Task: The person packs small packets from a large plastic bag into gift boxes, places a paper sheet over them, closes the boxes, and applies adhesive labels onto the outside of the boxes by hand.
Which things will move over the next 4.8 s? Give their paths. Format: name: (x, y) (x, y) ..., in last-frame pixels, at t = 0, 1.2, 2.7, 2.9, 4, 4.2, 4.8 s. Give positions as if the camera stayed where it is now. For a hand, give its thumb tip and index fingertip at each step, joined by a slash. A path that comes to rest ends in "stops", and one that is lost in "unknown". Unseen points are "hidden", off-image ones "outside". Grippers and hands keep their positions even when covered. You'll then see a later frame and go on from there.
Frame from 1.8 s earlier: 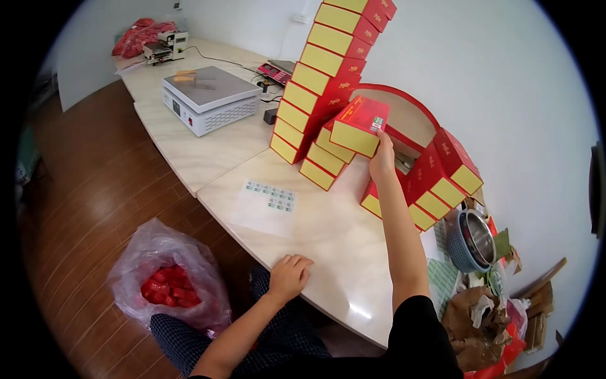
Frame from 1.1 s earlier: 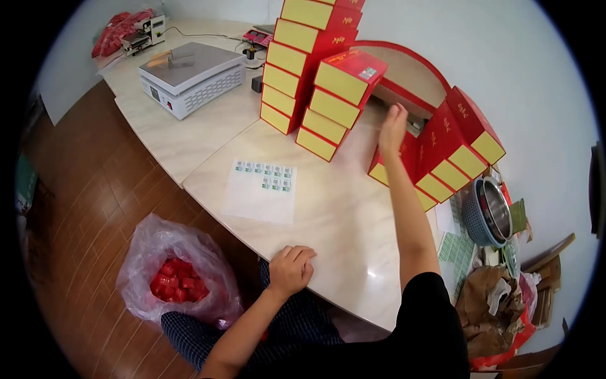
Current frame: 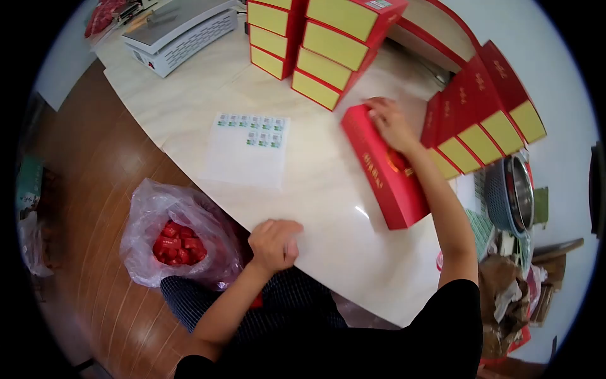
red and yellow gift box with hinged lid: (384, 169) (359, 281) (241, 181) stops
bunch of red packets: hidden hidden hidden hidden (203, 257) (175, 246) (161, 258)
left hand: (295, 234)/(297, 228) (273, 224)/(279, 201) (182, 303)/(184, 298) (181, 317)/(179, 313) (140, 250)/(145, 246) stops
right hand: (372, 113)/(366, 103) (445, 262)/(445, 239) (243, 318)/(229, 317) (215, 284)/(205, 275) (197, 247)/(197, 246) (172, 234)/(173, 236) (163, 242)/(161, 243)

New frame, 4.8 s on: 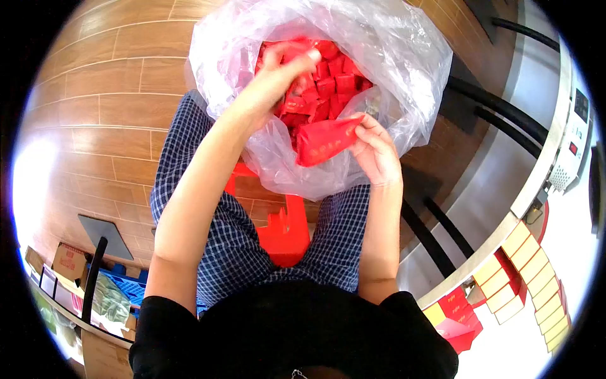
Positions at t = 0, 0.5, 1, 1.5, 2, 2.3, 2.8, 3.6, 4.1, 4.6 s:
red and yellow gift box with hinged lid: (454, 320) (454, 320) (454, 320) (454, 320) (454, 320) (454, 320) (454, 320) (454, 320) (454, 320) (425, 334)
bunch of red packets: (317, 128) (295, 73) (289, 75) (307, 75) (314, 84) (313, 86) (282, 64) (351, 186) (361, 323) (424, 339)
left hand: (313, 53)/(307, 56) (311, 54)/(300, 52) (306, 58)/(287, 53) (323, 71)/(286, 45) (328, 94)/(306, 50) (328, 98)/(309, 50) (303, 58)/(273, 38) (366, 202)/(352, 127) (382, 322)/(380, 272) (433, 347)/(454, 323)
right hand: (358, 128)/(350, 117) (328, 74)/(334, 68) (321, 105)/(329, 103) (331, 94)/(322, 91) (328, 79)/(338, 54) (336, 73)/(337, 64) (298, 114)/(297, 105) (406, 178)/(402, 173) (357, 341)/(371, 343) (409, 340)/(409, 341)

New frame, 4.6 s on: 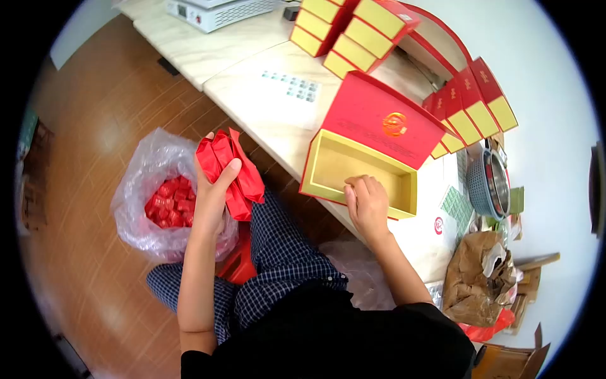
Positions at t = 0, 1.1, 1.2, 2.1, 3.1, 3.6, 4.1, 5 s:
red and yellow gift box with hinged lid: (369, 156) (382, 147) (382, 147) (378, 148) (318, 151) (245, 136) stops
bunch of red packets: (232, 173) (358, 158) (357, 158) (342, 160) (299, 163) hidden hidden hidden
left hand: (236, 160)/(214, 139) (356, 130)/(343, 128) (354, 129)/(343, 128) (343, 153)/(328, 120) (219, 164)/(221, 154) (118, 215)/(119, 209) (123, 214)/(127, 212) (124, 213)/(128, 210)
right hand: (350, 186)/(354, 186) (370, 133)/(363, 129) (368, 134)/(360, 130) (359, 146)/(365, 142) (296, 145)/(298, 134) (180, 211)/(181, 205) (179, 254)/(177, 236) (177, 217)/(180, 207)

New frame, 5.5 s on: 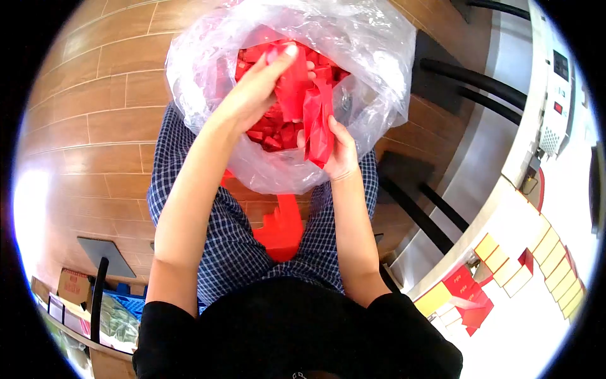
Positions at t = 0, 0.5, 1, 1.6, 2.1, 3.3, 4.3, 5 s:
bunch of red packets: (308, 106) (330, 111) (326, 104) (324, 89) (311, 75) (219, 49) (305, 96) (371, 310)
left hand: (293, 48)/(304, 53) (304, 59)/(315, 68) (304, 67)/(315, 72) (328, 107)/(324, 75) (311, 64)/(288, 52) (227, 30)/(202, 34) (337, 93)/(300, 56) (389, 307)/(378, 263)
right hand: (333, 116)/(307, 106) (366, 117)/(353, 98) (367, 88)/(349, 75) (335, 81)/(357, 70) (342, 73)/(341, 63) (263, 93)/(278, 80) (363, 134)/(343, 143) (360, 329)/(380, 325)

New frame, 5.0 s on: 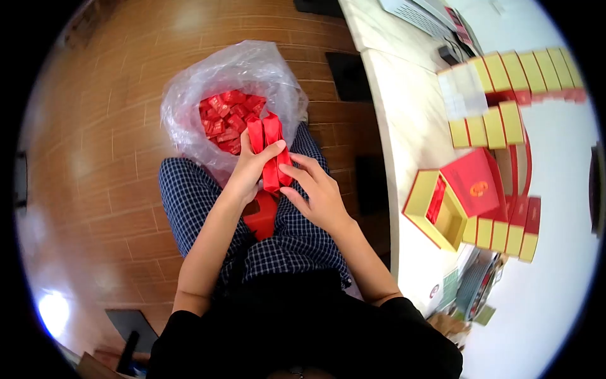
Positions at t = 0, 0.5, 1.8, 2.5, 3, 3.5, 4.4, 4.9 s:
red and yellow gift box with hinged lid: (448, 201) (448, 201) (448, 201) (448, 201) (448, 201) (453, 207) (373, 106) (373, 106)
bunch of red packets: (437, 199) (437, 199) (437, 199) (437, 199) (437, 199) (441, 199) (415, 168) hidden
bunch of red packets: (270, 152) (483, 236) (470, 222) (466, 222) (452, 221) (457, 211) (414, 184) hidden
left hand: (281, 141)/(261, 124) (462, 230)/(473, 182) (464, 204)/(456, 196) (462, 207)/(456, 199) (447, 199)/(455, 192) (434, 216)/(431, 177) (252, 115)/(256, 109) (188, 82)/(192, 79)
right hand: (285, 189)/(289, 165) (473, 215)/(479, 192) (468, 206)/(464, 200) (461, 204)/(457, 205) (447, 203)/(449, 204) (449, 197)/(443, 204) (300, 126)/(301, 115) (238, 160)/(239, 150)

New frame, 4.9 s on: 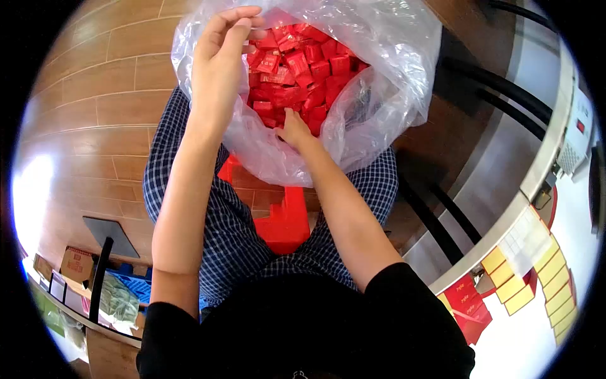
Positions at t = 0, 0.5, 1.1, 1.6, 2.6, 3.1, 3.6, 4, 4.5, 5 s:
bunch of red packets: hidden hidden (288, 87) (316, 76) (321, 75) (315, 75) (310, 88) (344, 126) (302, 235) (333, 298)
left hand: (244, 22)/(259, 12) (245, 35)/(257, 29) (243, 37)/(254, 31) (289, 65)/(272, 52) (292, 54)/(281, 41) (289, 52)/(275, 33) (308, 51)/(295, 35) (348, 120)/(333, 53) (313, 214)/(292, 154) (346, 304)/(338, 257)
right hand: (279, 129)/(286, 110) (270, 117)/(264, 102) (289, 89)/(304, 66) (318, 83)/(321, 65) (367, 94)/(365, 78) (367, 107)/(348, 94) (330, 109)/(313, 100) (360, 160)/(370, 147) (346, 279)/(340, 267) (358, 307)/(357, 288)

